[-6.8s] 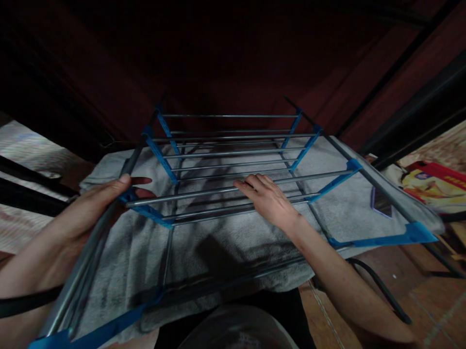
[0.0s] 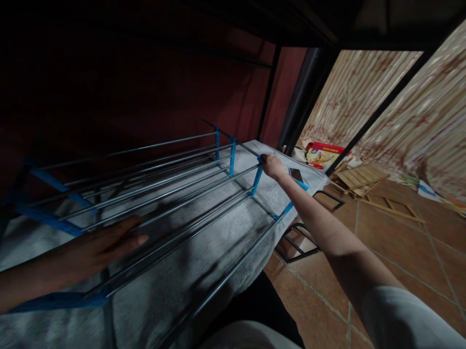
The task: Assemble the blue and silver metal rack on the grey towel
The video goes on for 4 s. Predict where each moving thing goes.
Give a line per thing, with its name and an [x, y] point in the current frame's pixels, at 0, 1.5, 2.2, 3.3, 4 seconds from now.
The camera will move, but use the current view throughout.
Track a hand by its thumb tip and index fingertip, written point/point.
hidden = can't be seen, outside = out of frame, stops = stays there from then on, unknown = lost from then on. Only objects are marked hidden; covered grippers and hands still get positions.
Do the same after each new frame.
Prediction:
blue and silver metal rack: [175, 204] [186, 203] stops
left hand: [140, 234]/[153, 219] [216, 193]/[206, 193] [209, 196]/[201, 198] [187, 212]/[180, 206] [173, 217]/[162, 220]

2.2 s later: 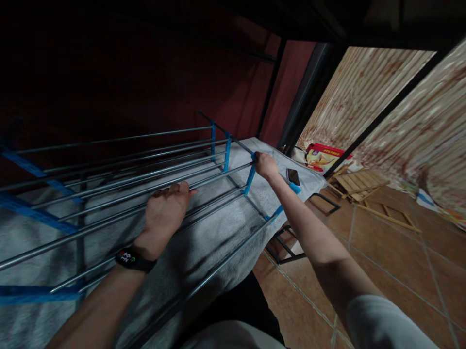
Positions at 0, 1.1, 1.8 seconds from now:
left hand: [194, 193]/[186, 194] [166, 209]/[160, 201] [149, 213]/[140, 216]

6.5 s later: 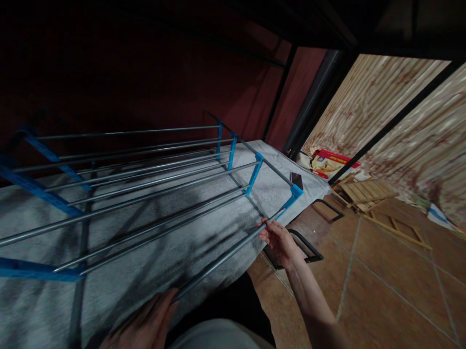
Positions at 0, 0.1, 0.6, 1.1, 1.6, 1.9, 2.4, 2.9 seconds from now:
right hand: [266, 221]/[264, 221] [266, 221]/[264, 221] [270, 221]/[268, 221] [286, 220]/[293, 210] [282, 218]/[286, 213] [280, 217]/[286, 210] stops

